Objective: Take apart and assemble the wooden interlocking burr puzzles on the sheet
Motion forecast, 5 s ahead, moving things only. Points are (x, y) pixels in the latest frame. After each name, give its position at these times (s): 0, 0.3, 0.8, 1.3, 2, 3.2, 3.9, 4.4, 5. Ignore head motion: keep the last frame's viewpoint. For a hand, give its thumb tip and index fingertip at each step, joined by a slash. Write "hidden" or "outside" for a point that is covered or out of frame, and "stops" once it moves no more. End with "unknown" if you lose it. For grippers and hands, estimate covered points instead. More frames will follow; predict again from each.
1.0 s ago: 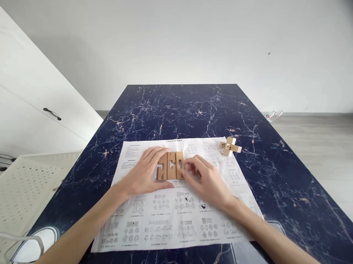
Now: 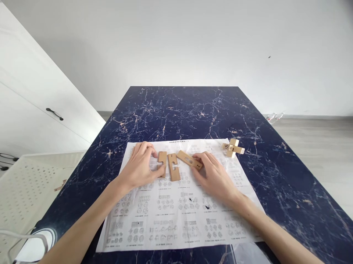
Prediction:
flat notched wooden piece marked 3: (162, 164) (160, 156) (174, 160) (180, 159) (184, 165) (176, 162) (182, 161) (176, 163) (176, 165)
flat slotted wooden piece marked 2: (189, 159) (190, 155) (192, 151) (188, 151) (191, 151) (189, 154) (180, 161) stops
left hand: (164, 166)/(156, 160) (161, 158)/(156, 162) (168, 159)/(170, 157) (175, 158)/(175, 157) (184, 172)/(188, 171) (177, 167)/(183, 166) (179, 169)/(183, 166) (182, 174)/(182, 171) (181, 175)/(181, 172)
right hand: (195, 166)/(193, 161) (197, 161)/(197, 165) (197, 158)/(193, 162) (196, 162)/(186, 149) (197, 167)/(190, 147) (195, 168)/(187, 152) (186, 175)/(180, 175) (189, 171)/(180, 181) (190, 170)/(185, 184)

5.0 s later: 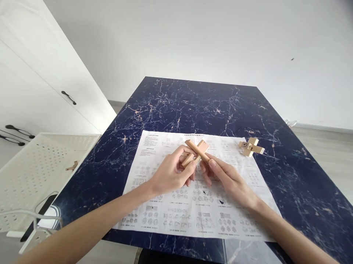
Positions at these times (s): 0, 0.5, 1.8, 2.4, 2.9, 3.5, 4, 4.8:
flat notched wooden piece marked 3: (195, 153) (210, 151) (187, 141) (186, 146) (193, 155) (190, 169) (205, 181) (200, 165)
flat slotted wooden piece marked 2: (198, 152) (203, 149) (193, 137) (190, 155) (188, 166) (191, 178) (197, 184) (195, 177)
flat notched wooden piece marked 1: (191, 164) (191, 164) (193, 171) (205, 157) (216, 146) (203, 167) (189, 176) (187, 168)
left hand: (201, 162)/(199, 160) (195, 154)/(192, 149) (187, 141)/(183, 150) (182, 137)/(185, 148) (189, 143)/(185, 159) (195, 150)/(190, 164) (199, 159)/(204, 163) (197, 148)/(197, 166)
right hand: (210, 160)/(202, 173) (214, 153)/(204, 161) (192, 184)/(193, 176) (208, 162)/(206, 156) (224, 149)/(214, 150) (212, 163)/(207, 164) (203, 168)/(204, 168) (206, 172)/(202, 186)

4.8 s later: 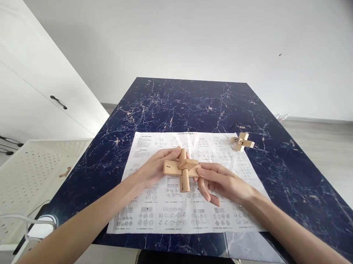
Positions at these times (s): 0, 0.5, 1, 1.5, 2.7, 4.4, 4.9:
flat notched wooden piece marked 3: (189, 164) (219, 132) (226, 132) stops
flat slotted wooden piece marked 2: (184, 176) (229, 137) (224, 139) stops
flat notched wooden piece marked 1: (176, 168) (226, 141) stops
pale notched wooden block, circled mark: (240, 142) (240, 142) (240, 142) (240, 142) (240, 142) (237, 140) (252, 135)
pale notched wooden block: (243, 139) (243, 139) (243, 139) (243, 139) (243, 139) hidden (252, 138)
pale notched wooden block marked 3: (248, 144) (248, 144) (248, 144) (248, 144) (248, 144) hidden (257, 136)
left hand: (186, 147)/(188, 165) (176, 141)/(178, 145) (180, 144)/(178, 152) stops
right hand: (197, 171)/(193, 184) (219, 141)/(221, 142) (203, 150)/(208, 159) (199, 157)/(200, 165) (197, 156)/(201, 166) (242, 133)/(242, 130) (263, 126)/(254, 128)

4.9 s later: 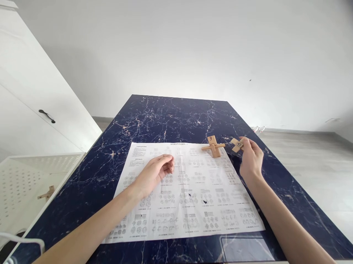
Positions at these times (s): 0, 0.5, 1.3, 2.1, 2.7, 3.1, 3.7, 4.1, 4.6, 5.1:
pale notched wooden block, circled mark: (237, 145) (215, 155) (189, 171) (185, 166) (182, 166) (184, 174) (182, 171) (185, 177) (188, 185) (187, 170)
pale notched wooden block: (237, 147) (213, 158) (189, 163) (185, 173) (187, 174) (189, 183) (189, 180) (190, 176) (190, 167) (180, 173)
pale notched wooden block marked 3: (240, 145) (220, 159) (189, 169) (191, 166) (192, 166) (197, 176) (195, 172) (198, 175) (194, 176) (191, 174)
left hand: (175, 155)/(173, 164) (178, 158)/(177, 169) (187, 168)/(185, 162) (179, 159)/(189, 159) (193, 179)/(189, 158) (197, 194)/(193, 166) (195, 192)/(192, 162) (196, 200)/(196, 161) (198, 202)/(197, 160) (195, 187)/(187, 158)
right hand: (243, 137)/(237, 139) (218, 153)/(211, 152) (192, 172)/(194, 173) (192, 175)/(193, 166) (189, 176)/(191, 181) (194, 186)/(193, 192) (194, 179)/(199, 196) (198, 178)/(195, 197) (195, 179)/(193, 188) (192, 173)/(187, 176)

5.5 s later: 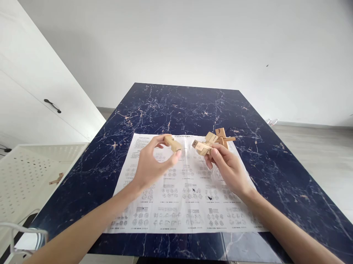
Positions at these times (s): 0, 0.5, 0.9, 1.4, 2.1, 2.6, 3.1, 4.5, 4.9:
flat notched wooden piece marked 3: (221, 136) (221, 136) (221, 136) (221, 136) (221, 136) (221, 136) (221, 136) (216, 137) (215, 146)
flat slotted wooden piece marked 2: (227, 139) (227, 139) (227, 139) (227, 139) (227, 139) (227, 139) (227, 139) (211, 143) (210, 146)
flat notched wooden piece marked 1: (222, 142) (222, 142) (222, 142) (222, 142) (222, 142) (222, 142) (222, 142) (216, 143) (211, 151)
pale notched wooden block, circled mark: (173, 144) (167, 143) (167, 143) (167, 143) (167, 143) (171, 150) (173, 155) (141, 145) (141, 145)
pale notched wooden block: (210, 140) (195, 152) (187, 163) (180, 158) (158, 146) (164, 154) (168, 158) (137, 148) (137, 148)
pale notched wooden block marked 3: (202, 147) (190, 160) (185, 170) (200, 151) (184, 152) (182, 155) (178, 154) (144, 141) (144, 141)
left hand: (180, 154)/(173, 139) (188, 171)/(183, 136) (194, 181)/(190, 154) (190, 168)/(181, 149) (167, 153)/(160, 139) (178, 159)/(176, 140) (183, 163)/(182, 147) (185, 170)/(190, 168) (185, 169)/(189, 168)
right hand: (210, 149)/(204, 155) (200, 159)/(195, 164) (193, 166)/(190, 172) (205, 156)/(204, 151) (194, 166)/(190, 150) (195, 168)/(186, 164) (191, 173)/(181, 169) (216, 147)/(214, 139) (222, 143)/(216, 141)

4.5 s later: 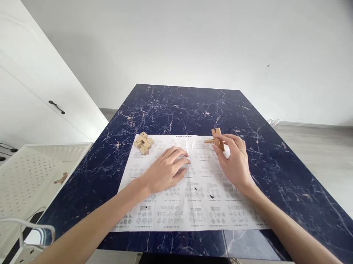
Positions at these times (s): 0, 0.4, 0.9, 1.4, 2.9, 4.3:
flat notched wooden piece marked 3: (217, 136) (217, 145) (186, 164) (183, 165) (200, 169) (187, 170)
flat slotted wooden piece marked 2: (212, 142) (212, 145) (196, 170) (192, 171) (189, 173) (193, 175)
flat notched wooden piece marked 1: (217, 142) (213, 150) (197, 159) (194, 161) (193, 164) (197, 158)
left hand: (187, 169)/(191, 166) (187, 168)/(190, 167) (202, 188)/(194, 146) (196, 186)/(196, 149) (200, 186)/(203, 153) (200, 195)/(198, 155)
right hand: (217, 146)/(215, 138) (224, 141)/(217, 140) (205, 157)/(197, 156) (200, 162)/(194, 162) (186, 190)/(191, 154) (203, 160)/(199, 159)

